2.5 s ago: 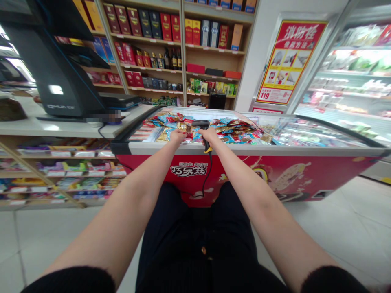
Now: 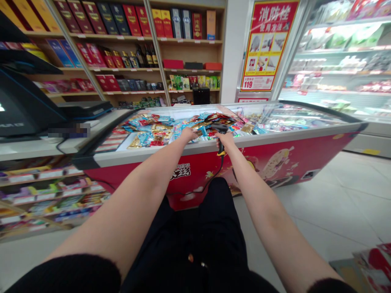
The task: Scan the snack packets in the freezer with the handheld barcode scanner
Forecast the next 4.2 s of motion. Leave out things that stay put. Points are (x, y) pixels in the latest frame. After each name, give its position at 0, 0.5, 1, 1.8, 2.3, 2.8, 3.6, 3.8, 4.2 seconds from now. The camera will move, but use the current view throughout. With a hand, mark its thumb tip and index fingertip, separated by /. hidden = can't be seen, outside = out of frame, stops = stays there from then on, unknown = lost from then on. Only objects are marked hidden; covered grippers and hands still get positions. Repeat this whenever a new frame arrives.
black and yellow barcode scanner: (220, 129) (206, 128) (185, 129) (174, 130) (175, 130) (183, 128) (217, 129) (223, 130) (229, 130)
blue snack packet: (197, 129) (184, 128) (168, 129) (158, 129) (159, 129) (158, 132) hidden hidden hidden
left hand: (196, 137)/(194, 135) (186, 133)/(179, 131) (170, 129)/(163, 128) (161, 130)/(155, 128) (162, 130)/(156, 127) (161, 132)/(155, 128) (187, 138)/(188, 135) (198, 137)/(199, 136) (214, 133)/(211, 131)
right hand: (215, 134)/(217, 136) (201, 136)/(204, 137) (184, 139)/(186, 140) (176, 141)/(178, 142) (176, 141)/(179, 142) (182, 139)/(185, 139) (212, 136)/(215, 138) (218, 137)/(221, 138) (224, 138)/(226, 138)

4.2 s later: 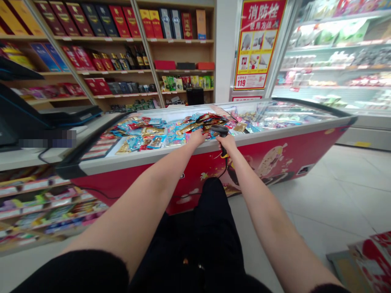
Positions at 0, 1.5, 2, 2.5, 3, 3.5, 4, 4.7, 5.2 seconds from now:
black and yellow barcode scanner: (221, 130) hidden (171, 124) (171, 124) (171, 125) (176, 125) (194, 126) (221, 130) (223, 131)
red and gold snack packet: (206, 132) hidden (154, 131) (155, 131) (154, 131) (151, 132) (154, 133) hidden hidden

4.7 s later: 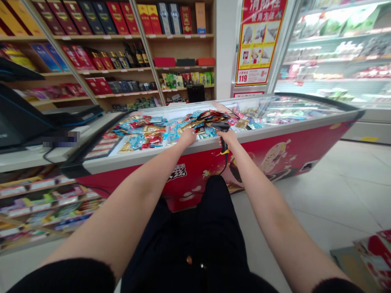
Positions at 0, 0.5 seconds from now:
left hand: (195, 134)/(196, 133) (205, 135)/(204, 136)

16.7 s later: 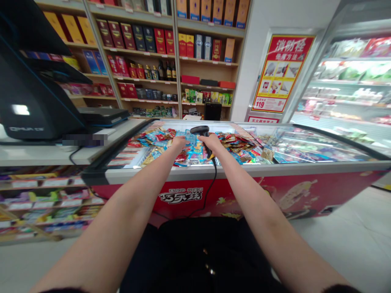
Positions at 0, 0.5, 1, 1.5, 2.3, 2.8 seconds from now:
black and yellow barcode scanner: (201, 131) (201, 132) (216, 131) (227, 135) (235, 140) (224, 139)
light blue snack packet: (190, 140) (190, 140) (174, 144) hidden hidden hidden
left hand: (190, 143)/(188, 136) (191, 142)/(186, 136) (170, 143)/(168, 139) (188, 140)/(185, 137) (212, 151)/(205, 144) unknown
right hand: (199, 138)/(201, 140) (199, 139)/(201, 141) (211, 137)/(214, 140) (222, 140)/(225, 143) (230, 145)/(233, 147) (219, 145)/(222, 147)

